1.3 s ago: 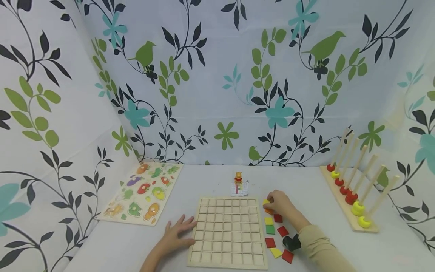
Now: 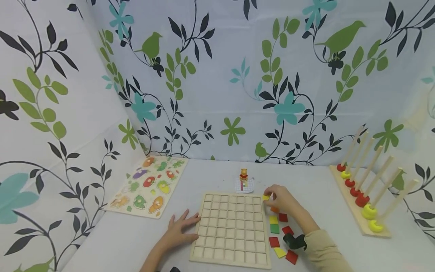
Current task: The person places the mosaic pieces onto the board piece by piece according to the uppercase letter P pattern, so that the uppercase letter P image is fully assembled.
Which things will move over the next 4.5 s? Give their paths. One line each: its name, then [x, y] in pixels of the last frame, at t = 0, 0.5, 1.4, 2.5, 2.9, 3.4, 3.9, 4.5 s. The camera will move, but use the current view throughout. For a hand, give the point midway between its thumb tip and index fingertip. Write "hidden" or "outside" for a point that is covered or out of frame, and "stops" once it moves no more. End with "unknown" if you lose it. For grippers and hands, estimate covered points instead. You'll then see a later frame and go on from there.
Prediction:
yellow square mosaic tile: [266, 198] [267, 199] [259, 202] [243, 208] stops
right hand: [260, 199] [260, 199] [254, 202] [240, 207] [238, 208] [237, 209] [240, 202] [268, 197]

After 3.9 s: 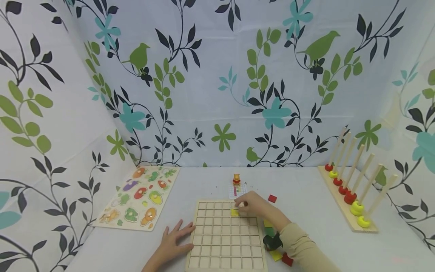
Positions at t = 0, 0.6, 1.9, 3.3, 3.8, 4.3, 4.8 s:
orange square mosaic tile: [268, 212] [268, 212] [269, 211] [261, 204] [246, 205] [231, 206] [227, 210]
right hand: [234, 207] [261, 200] [264, 212] [256, 204] [241, 205] [227, 206] [222, 210]

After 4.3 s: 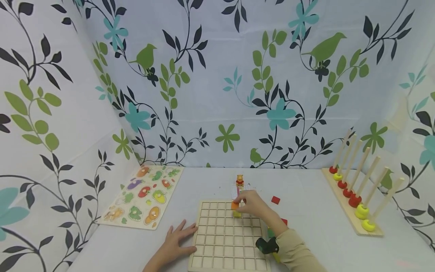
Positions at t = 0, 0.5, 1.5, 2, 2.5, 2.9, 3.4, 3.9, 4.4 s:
right hand: [230, 206] [225, 211] [225, 213] [225, 209] [234, 194] [249, 190] [259, 193] [266, 194] [270, 199]

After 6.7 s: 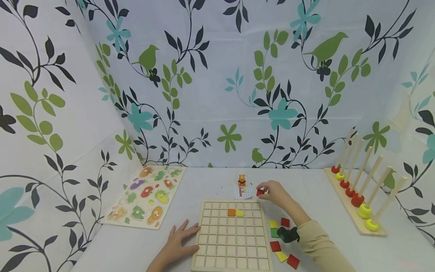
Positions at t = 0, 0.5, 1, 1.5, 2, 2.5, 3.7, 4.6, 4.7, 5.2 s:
red square mosaic tile: [260, 192] [245, 191] [236, 193] [225, 204] [224, 209] stops
right hand: [253, 192] [238, 191] [229, 193] [219, 204] [217, 210] [219, 212] [219, 204] [256, 198] [259, 198] [272, 210]

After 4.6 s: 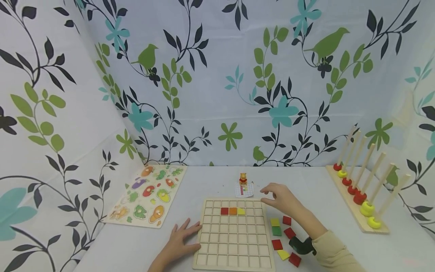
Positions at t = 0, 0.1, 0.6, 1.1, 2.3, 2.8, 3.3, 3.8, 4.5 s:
red square mosaic tile: [287, 221] [287, 221] [287, 221] [287, 220] [279, 215] [259, 206] [240, 201] [227, 205] [224, 215]
right hand: [256, 196] [260, 197] [273, 208] [278, 218] [273, 215] [253, 206] [235, 203] [222, 206] [219, 215]

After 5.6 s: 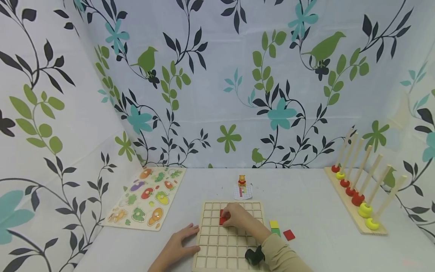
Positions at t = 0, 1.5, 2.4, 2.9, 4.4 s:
right hand: [219, 221] [255, 205] [271, 219] [279, 229] [278, 233]

